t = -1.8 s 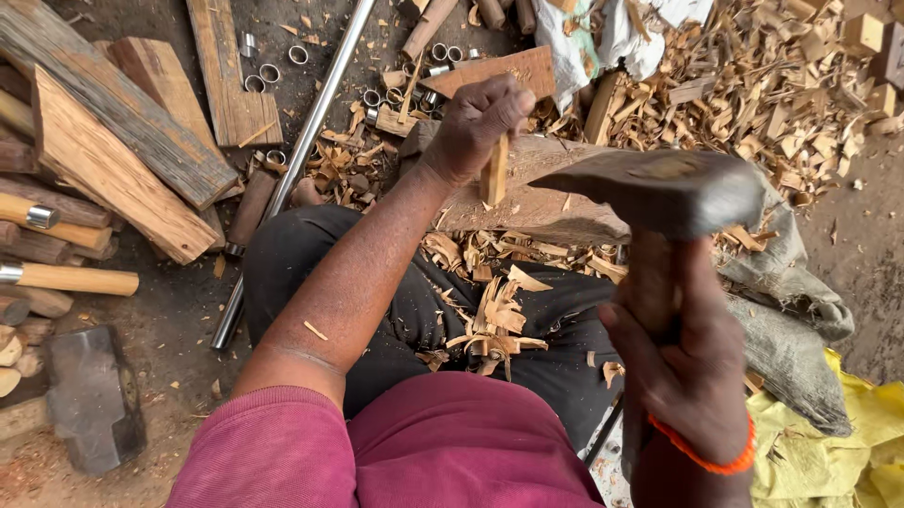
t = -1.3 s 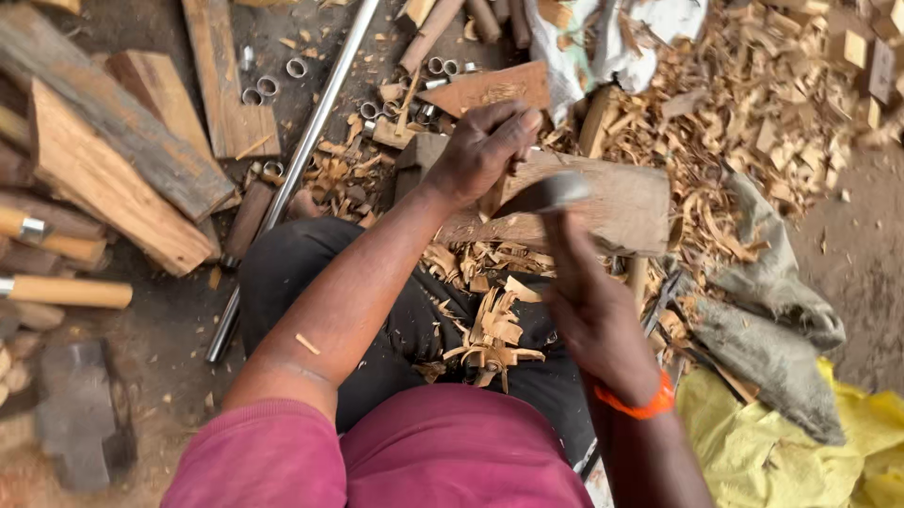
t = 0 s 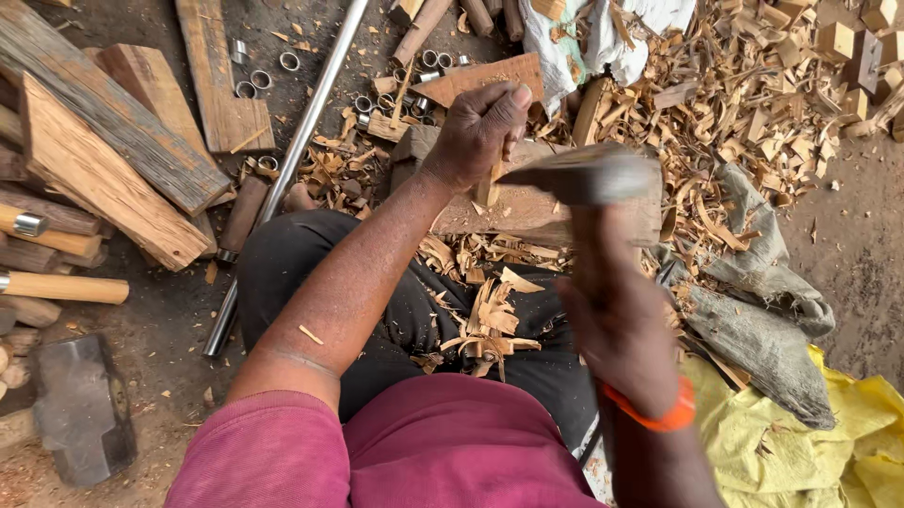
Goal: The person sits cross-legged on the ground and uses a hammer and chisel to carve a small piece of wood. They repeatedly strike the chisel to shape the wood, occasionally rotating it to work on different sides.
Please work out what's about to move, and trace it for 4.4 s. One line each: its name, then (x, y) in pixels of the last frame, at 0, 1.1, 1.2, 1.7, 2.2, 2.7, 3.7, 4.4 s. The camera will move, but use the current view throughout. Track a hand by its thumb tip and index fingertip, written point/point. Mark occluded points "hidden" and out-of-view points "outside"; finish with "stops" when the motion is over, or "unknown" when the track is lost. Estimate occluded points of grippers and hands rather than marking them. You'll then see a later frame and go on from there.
adze hammer with long wooden handle: (596, 233) (547, 238) (556, 243) (540, 254) (593, 235) (585, 248) stops
small carved wooden stick: (492, 172) (484, 169) (482, 168) (476, 171) (443, 146) (369, 145) (380, 134) (377, 141)
thick wooden chopping block: (530, 198) (530, 198) (530, 198) (530, 198) (530, 198) (538, 180) (536, 190) (531, 188)
left hand: (525, 99)/(520, 132) (515, 107)/(493, 142) (516, 111)/(497, 142) (505, 100)/(491, 130) (466, 64)/(471, 49) (396, 68)/(380, 58) (389, 90)/(372, 54) (396, 143)/(388, 121)
right hand: (559, 282)/(603, 188) (537, 278)/(567, 186) (539, 284)/(565, 196) (533, 291)/(545, 203) (604, 225)/(631, 194) (639, 155)/(647, 131) (656, 206)/(666, 193) (596, 237)/(632, 204)

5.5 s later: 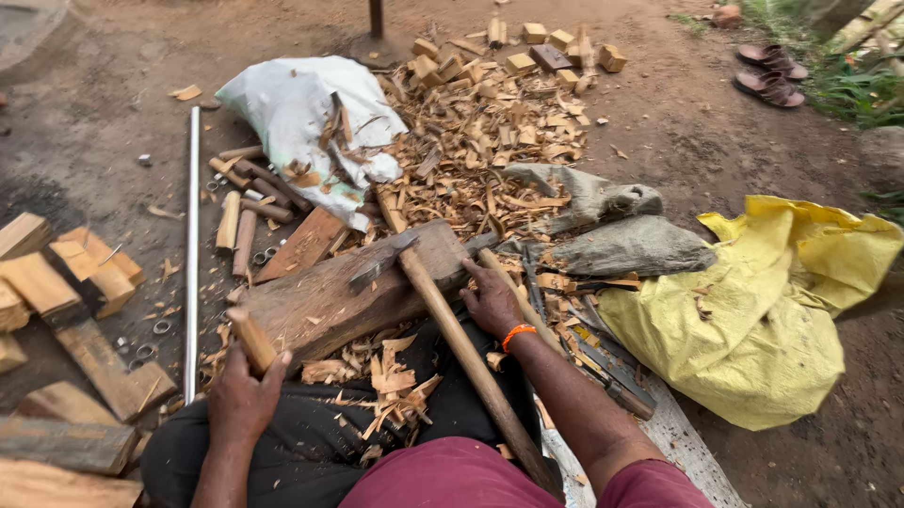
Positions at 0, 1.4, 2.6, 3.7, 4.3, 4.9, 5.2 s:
adze hammer with long wooden handle: (441, 310) (441, 310) (382, 317) (398, 292) (381, 308) (493, 275) (399, 302)
small carved wooden stick: (254, 343) (344, 351) (381, 345) (386, 340) (380, 343) (388, 346) (388, 348)
left hand: (286, 359)/(257, 349) (353, 338)/(360, 343) (393, 332)/(400, 343) (380, 320)/(397, 330) (391, 325)/(397, 331) stops
right hand: (462, 292)/(465, 259) (447, 325)/(454, 278) (405, 361)/(379, 297) (423, 349)/(412, 283) (395, 355)/(373, 287) (461, 284)/(492, 206) (433, 365)/(414, 304)

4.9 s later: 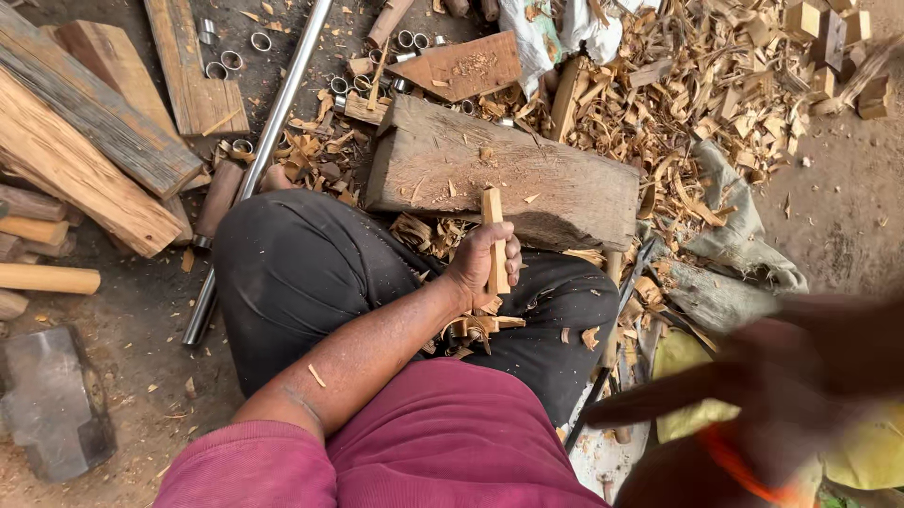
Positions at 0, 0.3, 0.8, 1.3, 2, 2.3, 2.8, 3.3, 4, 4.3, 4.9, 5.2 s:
adze hammer with long wooden handle: (805, 360) (563, 224) (557, 241) (628, 267) (549, 239) (802, 389) (730, 231) (542, 229) (588, 245) (805, 296) (590, 255) (574, 252)
small carved wooden stick: (494, 241) (495, 245) (497, 245) (493, 248) (498, 244) (494, 248) (496, 249) (490, 255) (493, 256) (496, 258) (498, 280) (492, 265)
left hand: (509, 225)/(506, 240) (515, 228)/(512, 240) (508, 223)/(508, 236) (515, 230)/(508, 237) (510, 220)/(508, 233) (512, 228)/(508, 244) (513, 225)/(511, 237) (509, 232)/(505, 246) (520, 229)/(513, 235) (522, 224)/(516, 240) (527, 269)/(522, 257) (522, 236)/(511, 239)
right hand: (737, 323)/(894, 289) (547, 310)/(583, 244) (538, 299)/(588, 222) (578, 302)/(594, 246) (531, 303)/(578, 224) (767, 380)/(833, 400) (645, 332)/(712, 279) (542, 318)/(579, 253) (563, 323)/(612, 257) (655, 363)/(799, 343) (553, 316)/(608, 258) (541, 300)/(595, 236)

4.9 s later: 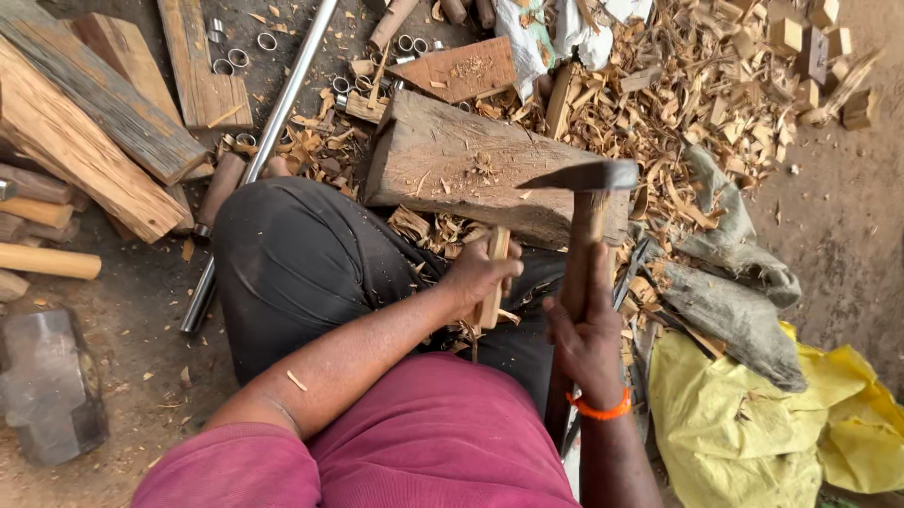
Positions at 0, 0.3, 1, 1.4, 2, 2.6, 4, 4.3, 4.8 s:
adze hammer with long wooden handle: (583, 247) (567, 244) (554, 235) (596, 264) (674, 257) (580, 227) (580, 201) stops
small carved wooden stick: (494, 277) (488, 261) (494, 251) (496, 255) (494, 254) (491, 196) (310, 182) (290, 249) (422, 184)
left hand: (522, 265)/(517, 254) (517, 231)/(507, 236) (522, 222)/(517, 227) (524, 226)/(512, 238) (529, 227)/(513, 237) (505, 217)/(497, 202) (338, 195)/(320, 174) (304, 219)/(313, 224) (457, 202)/(448, 191)
right hand: (548, 308)/(600, 249) (536, 292)/(588, 228) (536, 295)/(580, 219) (551, 317)/(592, 244) (606, 318)/(706, 251) (556, 253)/(615, 196) (547, 233)/(595, 181) (550, 225)/(598, 176) (557, 225)/(600, 179)

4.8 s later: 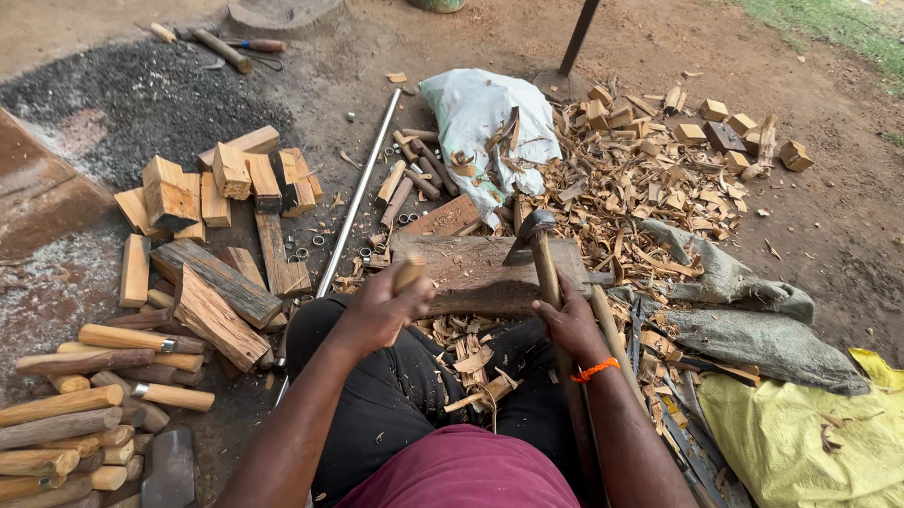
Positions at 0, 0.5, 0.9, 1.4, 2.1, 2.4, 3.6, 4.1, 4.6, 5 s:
adze hammer with long wooden handle: (548, 279) (553, 297) (556, 303) (558, 304) (566, 303) (535, 292) (510, 243) (505, 299) (495, 297) (507, 313)
small carved wooden stick: (405, 282) (494, 336) (473, 269) (432, 222) (434, 250) (436, 253) (443, 262) stops
left hand: (424, 282)/(428, 288) (508, 343)/(502, 341) (481, 281)/(460, 278) (425, 187)/(449, 219) (427, 219)/(440, 231) (439, 224)/(443, 235) (452, 227)/(448, 242) (438, 215)/(449, 238) (449, 221)/(451, 235) (450, 222)/(458, 241)
right hand: (534, 304)/(555, 264) (536, 326)/(551, 294) (538, 332)/(554, 301) (539, 333)/(552, 303) (551, 334)/(577, 273) (529, 333)/(536, 270) (508, 293)/(511, 225) (505, 340)/(507, 280) (499, 337)/(496, 276) (505, 349)/(509, 290)

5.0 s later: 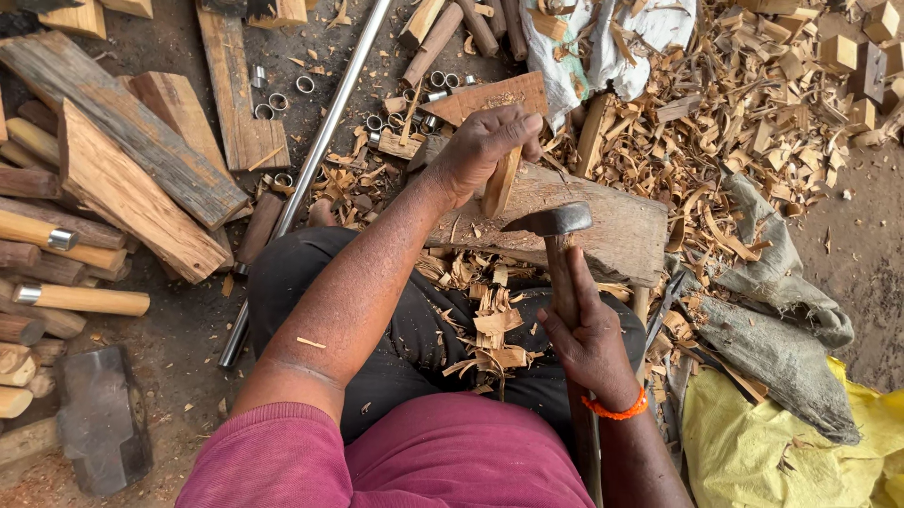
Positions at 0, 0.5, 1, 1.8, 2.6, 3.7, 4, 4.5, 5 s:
adze hammer with long wooden handle: (562, 275) (565, 274) (567, 270) (594, 253) (637, 243) (550, 246) (624, 247) (603, 253) (570, 256)
small carved wooden stick: (503, 174) (503, 168) (498, 159) (486, 202) (490, 195) (494, 178) (490, 190) stops
left hand: (535, 125)/(529, 151) (520, 117)/(516, 132) (516, 104)/(491, 130) (515, 158)/(506, 175) (518, 157)/(507, 174) (519, 150)/(509, 168) (515, 145)/(507, 166) (515, 141)/(507, 162) (510, 130)/(505, 154)
right hand: (541, 315)/(577, 249) (542, 315)/(582, 245) (544, 311)/(584, 242) (564, 317)/(604, 228) (593, 313)/(657, 217) (545, 304)/(570, 217) (587, 313)/(643, 228) (569, 312)/(616, 229) (549, 310)/(586, 228)

